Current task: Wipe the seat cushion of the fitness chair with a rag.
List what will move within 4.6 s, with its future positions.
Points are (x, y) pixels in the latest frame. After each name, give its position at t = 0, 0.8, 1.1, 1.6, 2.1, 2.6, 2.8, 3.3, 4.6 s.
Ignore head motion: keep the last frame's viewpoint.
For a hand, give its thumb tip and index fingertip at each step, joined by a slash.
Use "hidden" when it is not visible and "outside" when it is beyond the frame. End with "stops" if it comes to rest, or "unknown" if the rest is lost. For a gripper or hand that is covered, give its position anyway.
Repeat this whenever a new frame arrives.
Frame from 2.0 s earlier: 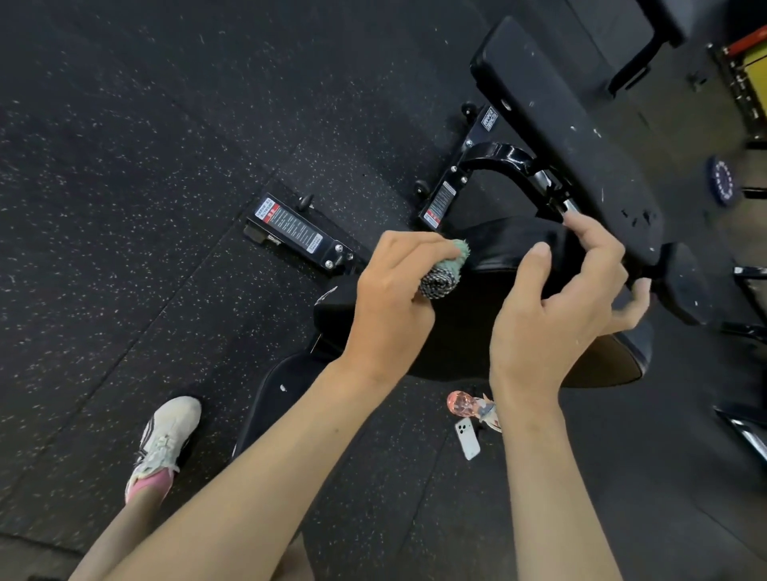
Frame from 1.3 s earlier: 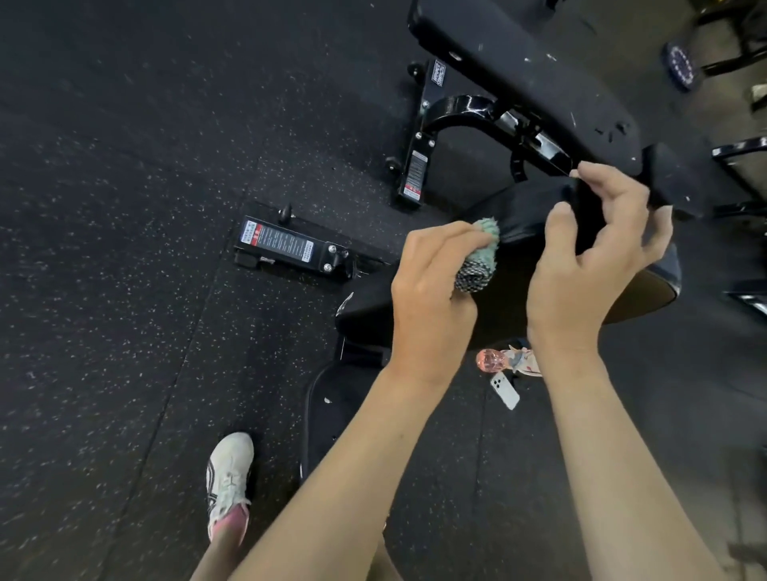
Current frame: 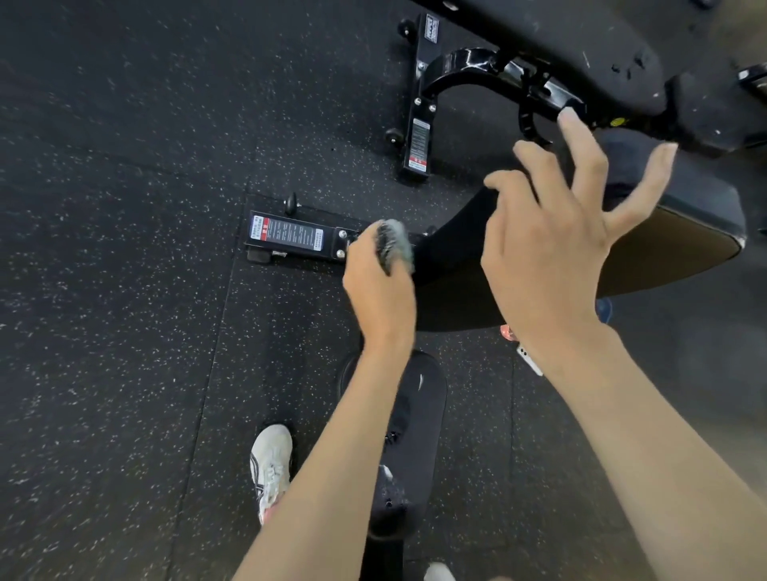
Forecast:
green rag with metallic mesh: (394, 246) (373, 269) (416, 274) (370, 271) (348, 292) (360, 300) (346, 294) (359, 291) (387, 290)
left hand: (390, 253)/(389, 227) (360, 295)/(369, 257) (401, 305)/(410, 257) (362, 302)/(371, 260) (346, 303)/(352, 286) (353, 310)/(363, 284) (341, 310)/(350, 283) (361, 301)/(368, 276) (376, 328)/(380, 282)
right hand: (528, 186)/(504, 184) (486, 232)/(462, 226) (474, 232)/(449, 229) (450, 284)/(431, 261) (457, 295)/(426, 264) (456, 288)/(420, 262) (452, 288)/(420, 264) (448, 289)/(434, 255) (464, 304)/(456, 266)

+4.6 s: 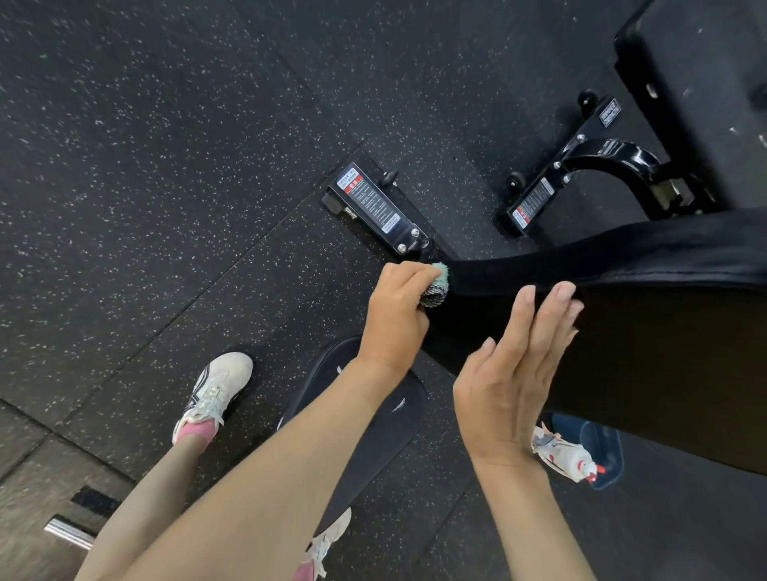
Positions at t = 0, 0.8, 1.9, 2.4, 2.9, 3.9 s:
green rag with metallic mesh: (436, 285) (424, 275) (373, 288) (342, 294) (390, 281) (399, 262)
left hand: (401, 314)/(434, 274) (393, 296)/(428, 262) (350, 310)/(376, 276) (332, 304)/(348, 297) (379, 296)/(397, 285) (395, 267)/(401, 275)
right hand: (508, 345)/(538, 290) (455, 324)/(462, 272) (453, 311)/(452, 267) (438, 302)/(442, 266) (433, 295)/(440, 267) (434, 304)/(447, 264)

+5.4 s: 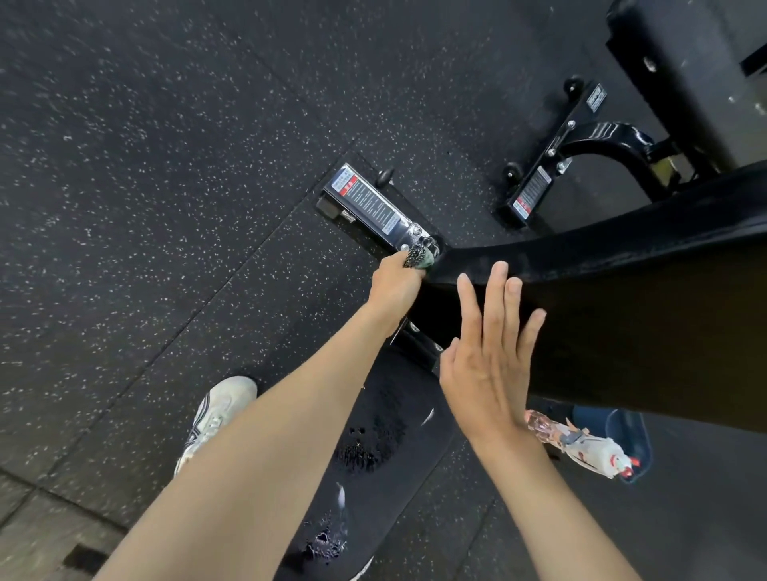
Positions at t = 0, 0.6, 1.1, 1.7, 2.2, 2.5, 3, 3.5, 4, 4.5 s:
green rag with metallic mesh: (421, 255) (473, 298) (672, 492) outside outside outside outside (737, 403) outside (664, 410)
left hand: (422, 275)/(423, 262) (478, 293)/(490, 278) (690, 476)/(676, 459) outside outside outside outside outside outside outside
right hand: (471, 342)/(477, 272) (476, 422)/(471, 381) (704, 516)/(670, 464) outside outside outside outside (741, 403)/(748, 394) outside (671, 404)/(668, 404)

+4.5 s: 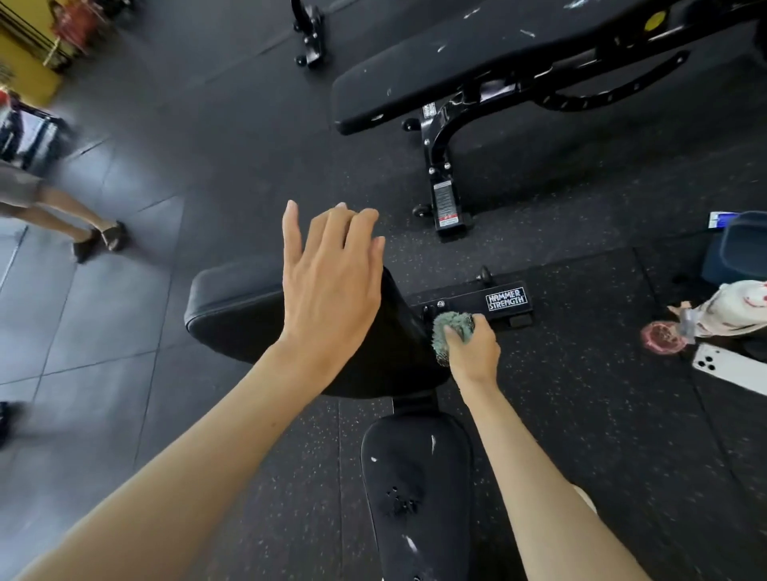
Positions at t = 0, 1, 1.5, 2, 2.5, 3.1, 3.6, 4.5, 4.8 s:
green rag with metallic mesh: (451, 333) (387, 257) (419, 286) (429, 335) (423, 339) (419, 332) (413, 292) (428, 345) (455, 367)
left hand: (366, 237)/(361, 217) (335, 220)/(314, 175) (338, 215)/(320, 177) (375, 261)/(386, 243) (373, 378)/(381, 324) (363, 337)/(352, 279) (352, 303)/(347, 243) (350, 315)/(348, 247) (364, 334)/(344, 260)
right hand: (447, 327)/(453, 325) (396, 274)/(378, 231) (434, 307)/(422, 265) (440, 338)/(428, 310) (436, 356)/(426, 317) (429, 352)/(418, 309) (428, 308)/(414, 270) (439, 369)/(431, 326) (472, 379)/(460, 356)

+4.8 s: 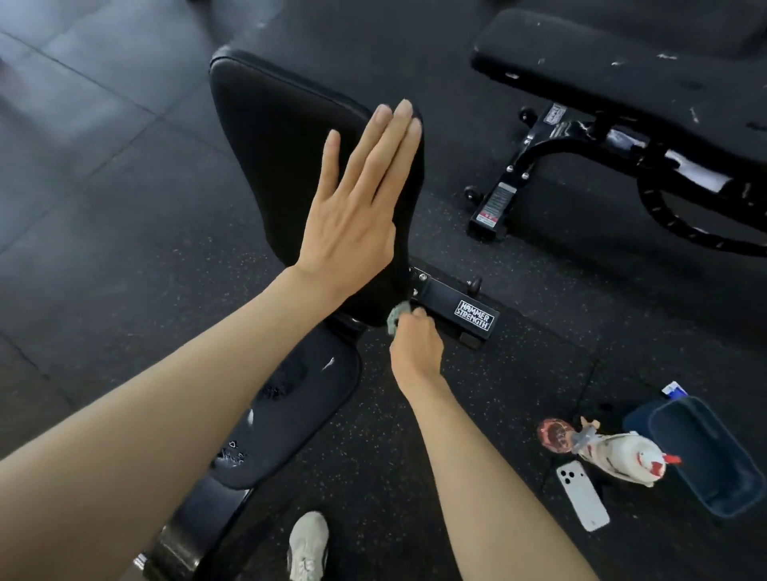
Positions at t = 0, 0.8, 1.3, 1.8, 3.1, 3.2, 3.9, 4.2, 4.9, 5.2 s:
green rag with metallic mesh: (398, 316) (412, 276) (403, 309) (428, 307) (412, 346) (415, 343) (412, 316) (389, 308) (399, 303) (404, 300)
left hand: (359, 206)/(401, 118) (370, 307)/(348, 283) (385, 325)/(377, 301) (371, 333)/(361, 312) (418, 350)/(412, 343) (424, 354)/(416, 344) (408, 320)/(413, 304) (390, 327)/(387, 321) (396, 337)/(389, 335) (409, 319)/(399, 314)
right hand: (402, 334)/(408, 312) (423, 282)/(417, 262) (412, 309)/(408, 301) (428, 316)/(436, 295) (415, 346)/(411, 343) (415, 342)/(411, 342) (422, 318)/(414, 307) (429, 312)/(420, 299) (436, 306)/(411, 302) (440, 302)/(410, 302)

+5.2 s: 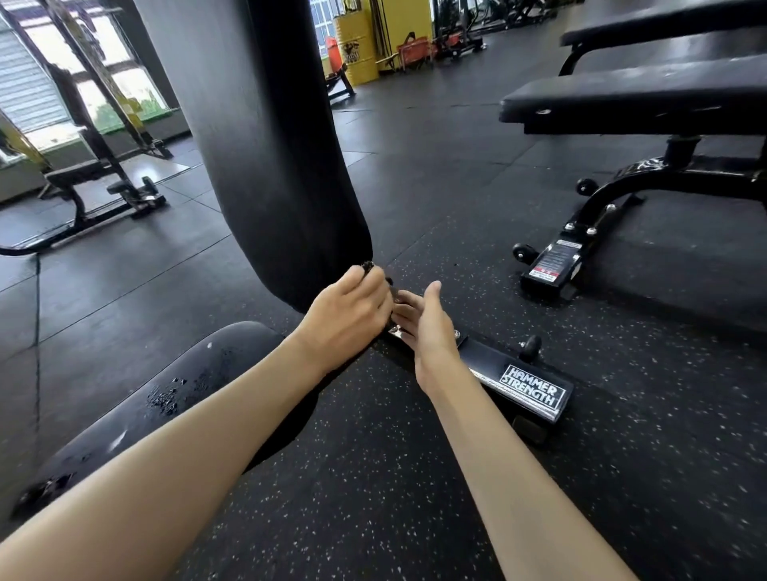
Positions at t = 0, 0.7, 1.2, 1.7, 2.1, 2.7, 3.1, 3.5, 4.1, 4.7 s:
green rag with metallic mesh: (369, 268) (362, 295) (355, 319) (353, 334) (315, 185) (322, 347) (340, 353) (358, 357) (382, 364) (324, 324)
left hand: (375, 296)/(367, 298) (365, 322)/(353, 320) (351, 300)/(359, 293) (353, 314)/(360, 312) (298, 188)/(305, 159) (320, 358)/(337, 340) (371, 318)/(360, 323) (367, 337)/(365, 330) (371, 372)/(371, 375) (329, 329)/(316, 318)
right hand: (432, 282)/(391, 292) (415, 288)/(375, 296) (405, 279)/(359, 290) (404, 279)/(356, 288) (403, 281)/(357, 292) (415, 280)/(373, 292) (429, 289)/(399, 304) (401, 281)/(372, 291) (404, 277)/(368, 292) (383, 274)/(355, 284)

